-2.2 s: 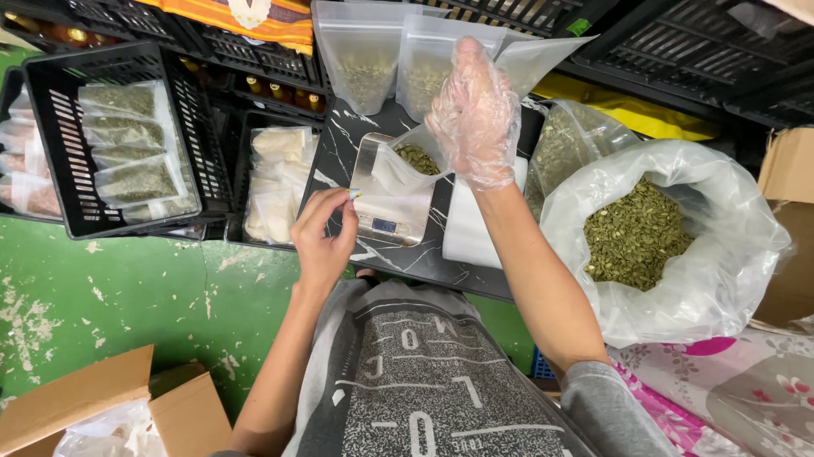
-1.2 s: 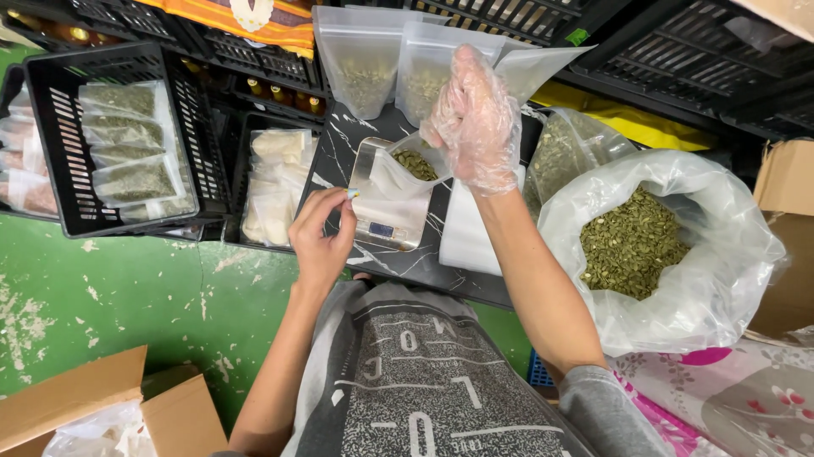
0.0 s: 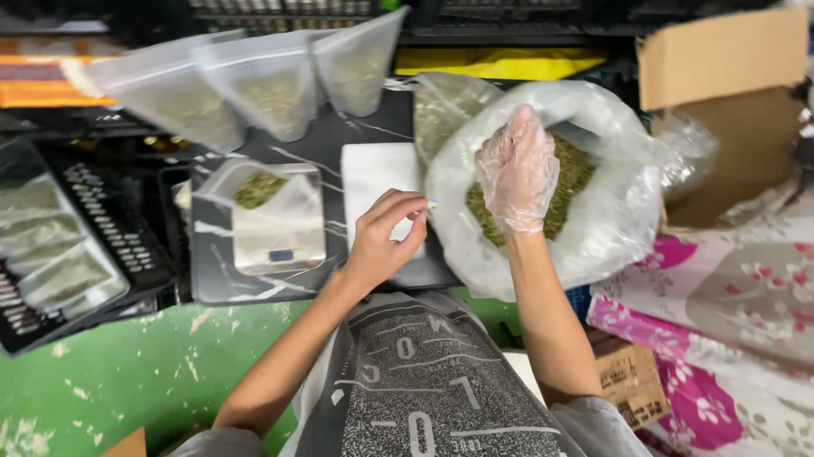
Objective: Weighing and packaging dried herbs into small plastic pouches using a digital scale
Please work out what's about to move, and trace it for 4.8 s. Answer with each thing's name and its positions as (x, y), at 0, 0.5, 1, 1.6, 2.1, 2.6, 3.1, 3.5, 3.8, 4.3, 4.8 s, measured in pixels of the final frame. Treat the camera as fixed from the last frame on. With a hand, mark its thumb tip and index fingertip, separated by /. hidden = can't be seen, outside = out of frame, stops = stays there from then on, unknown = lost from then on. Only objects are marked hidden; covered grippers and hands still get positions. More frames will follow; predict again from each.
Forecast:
translucent plastic zip pouch: (257, 190) (257, 190) (257, 190) (257, 190) (257, 190) (257, 190) (257, 190) (226, 213) (228, 204) (258, 191) (314, 107)
left hand: (421, 210)/(428, 207) (494, 198)/(501, 194) (387, 223)/(390, 216) (210, 201)/(186, 185) (205, 198)/(187, 187) (203, 197)/(185, 186) (203, 198)/(180, 183) (191, 196)/(141, 181) (200, 192)/(148, 178) (202, 178)/(149, 162) (254, 93)/(209, 74)
right hand: (518, 109)/(500, 153) (605, 139)/(583, 151) (431, 145)/(413, 141) (199, 212)/(188, 188) (222, 97)/(213, 116) (246, 170)/(215, 117) (192, 190)/(174, 160) (150, 223)/(145, 203) (191, 209)/(198, 207) (278, 181)/(293, 194) (351, 87)/(361, 92)

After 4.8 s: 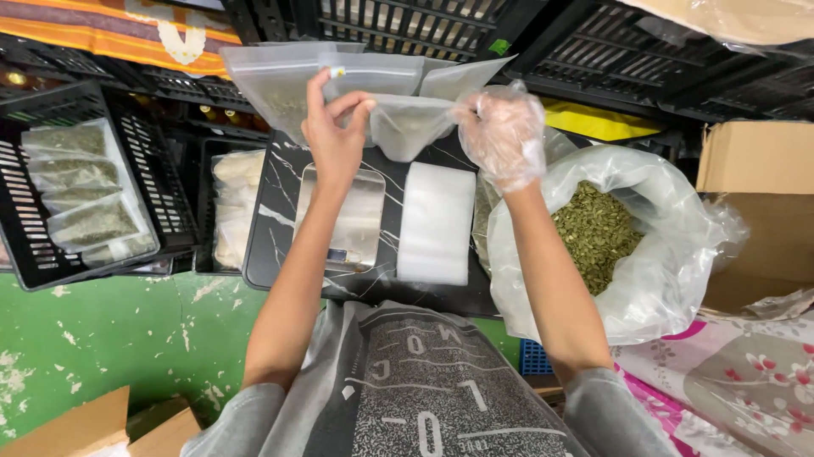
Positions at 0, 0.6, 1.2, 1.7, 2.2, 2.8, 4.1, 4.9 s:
translucent plastic zip pouch: hidden hidden (435, 214) (435, 216) (435, 202) (450, 208) (465, 200) (469, 195)
left hand: (370, 103)/(338, 79) (389, 204)/(390, 199) (397, 262)/(408, 250) (396, 262)/(407, 247) (433, 230)/(426, 213) (463, 243)/(445, 213) (455, 243)/(445, 216) (442, 235)/(441, 209)
right hand: (453, 115)/(458, 121) (460, 159)/(459, 150) (418, 273)/(410, 234) (429, 267)/(421, 240) (440, 225)/(427, 220) (463, 230)/(451, 220) (455, 239)/(458, 234) (444, 232)/(451, 230)

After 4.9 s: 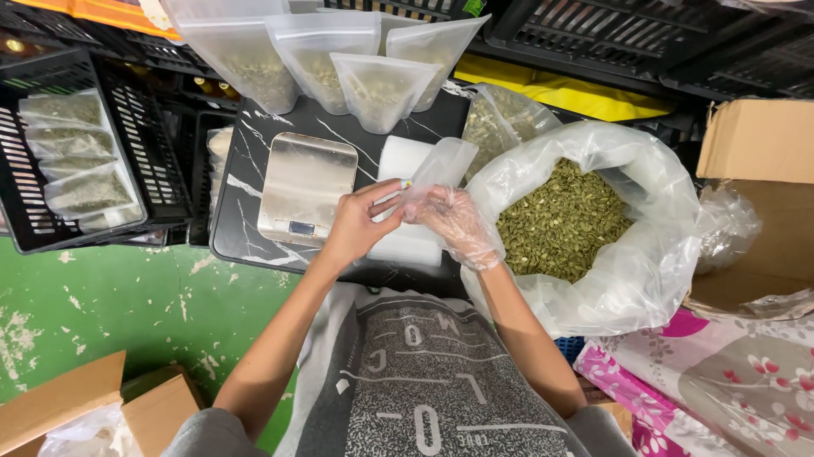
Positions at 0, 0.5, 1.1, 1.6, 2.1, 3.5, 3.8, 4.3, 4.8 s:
translucent plastic zip pouch: (439, 171) (443, 162) (438, 142) (432, 153) (431, 155) (431, 165) (441, 175) (447, 200) (452, 213)
left hand: (404, 212)/(404, 184) (400, 204)/(402, 203) (408, 195)/(398, 208) (404, 201)/(395, 214) (401, 201)/(398, 213) (434, 245)/(433, 250) (437, 250)/(410, 251) (372, 164)/(383, 150) (365, 158)/(379, 156)
right hand: (403, 207)/(412, 206) (411, 210)/(414, 215) (411, 193)/(420, 195) (413, 197)/(420, 210) (419, 199)/(424, 208) (428, 183)/(411, 188) (441, 172)/(416, 172) (455, 180)/(426, 171) (451, 200)/(430, 184)

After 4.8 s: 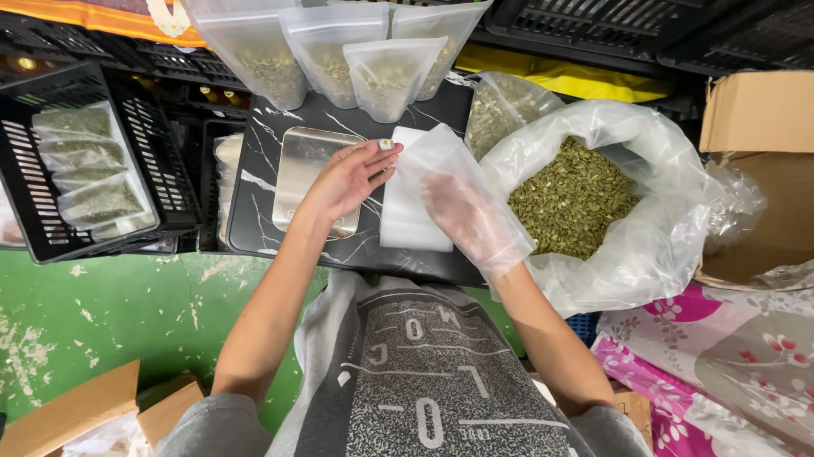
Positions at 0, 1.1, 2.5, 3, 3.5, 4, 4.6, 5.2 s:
translucent plastic zip pouch: (460, 199) (450, 211) (431, 187) (425, 167) (409, 200) (487, 226) stops
left hand: (375, 146)/(388, 144) (385, 141)/(391, 142) (372, 130)/(376, 123) (337, 139)/(338, 136) (462, 267)/(490, 190) (500, 263)/(500, 189) (498, 260)/(486, 197) (500, 259)/(488, 194)
right hand: (459, 185)/(438, 170) (435, 173)/(407, 144) (433, 169)/(424, 158) (451, 189)/(448, 175) (471, 194)/(457, 178) (552, 193)/(536, 186) (496, 198)/(507, 204) (545, 185)/(533, 190)

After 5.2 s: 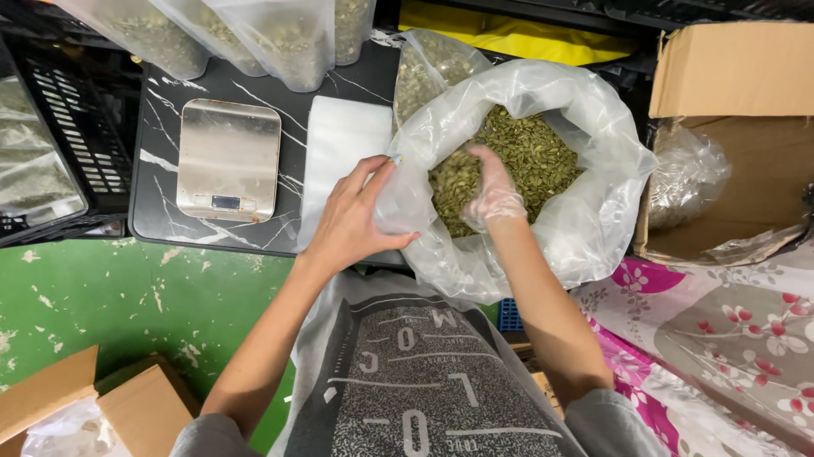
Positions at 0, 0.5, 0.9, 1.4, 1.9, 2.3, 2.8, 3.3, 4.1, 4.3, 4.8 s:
translucent plastic zip pouch: (388, 206) (375, 205) (395, 202) (410, 197) (416, 197) (424, 190) (411, 174) (410, 171) (432, 168) (431, 164) (430, 161)
left hand: (410, 241)/(394, 169) (424, 237)/(419, 161) (447, 229)/(444, 155) (454, 226)/(448, 154) (457, 226)/(452, 153) (454, 222)/(448, 146) (426, 210)/(424, 134) (421, 212)/(425, 132) (463, 210)/(482, 131) (462, 210)/(476, 130) (458, 209)/(469, 127)
right hand: (476, 157)/(469, 162) (515, 144)/(509, 149) (535, 132)/(524, 147) (554, 138)/(520, 168) (554, 145)/(531, 167) (510, 144)/(523, 137) (457, 198)/(460, 202) (479, 161)/(472, 164) (583, 127)/(559, 146) (580, 126)/(550, 146) (567, 131)/(541, 126)

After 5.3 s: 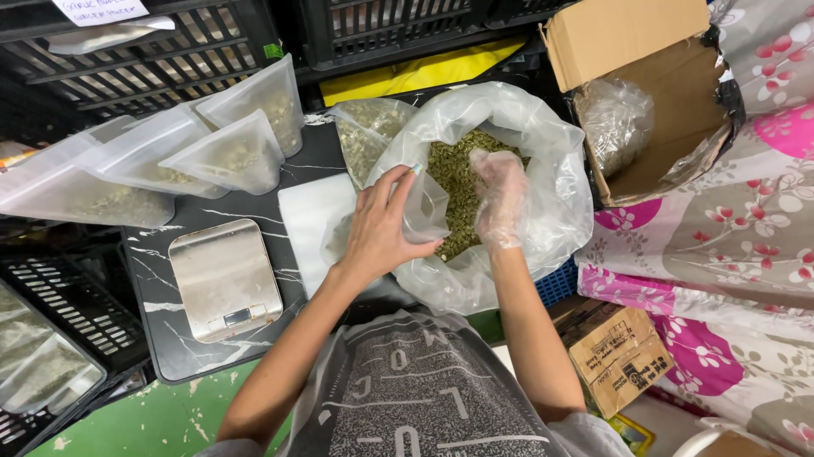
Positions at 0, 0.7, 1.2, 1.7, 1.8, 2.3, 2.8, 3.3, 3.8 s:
translucent plastic zip pouch: (401, 216) (376, 221) (376, 218) (386, 216) (384, 218) (366, 230) (370, 232) (352, 236) (349, 237)
left hand: (438, 245)/(415, 175) (406, 250)/(361, 192) (406, 241)/(359, 186) (411, 242)/(370, 184) (409, 242)/(368, 186) (392, 251)/(345, 200) (397, 259)/(348, 201) (390, 283)/(327, 199) (357, 279)/(311, 196)
right hand: (477, 161)/(482, 159) (381, 154)/(391, 141) (388, 193)/(388, 168) (418, 196)/(425, 194) (433, 172)/(438, 173) (397, 201)/(404, 209) (442, 185)/(434, 193) (443, 176)/(435, 170) (450, 184)/(441, 178)

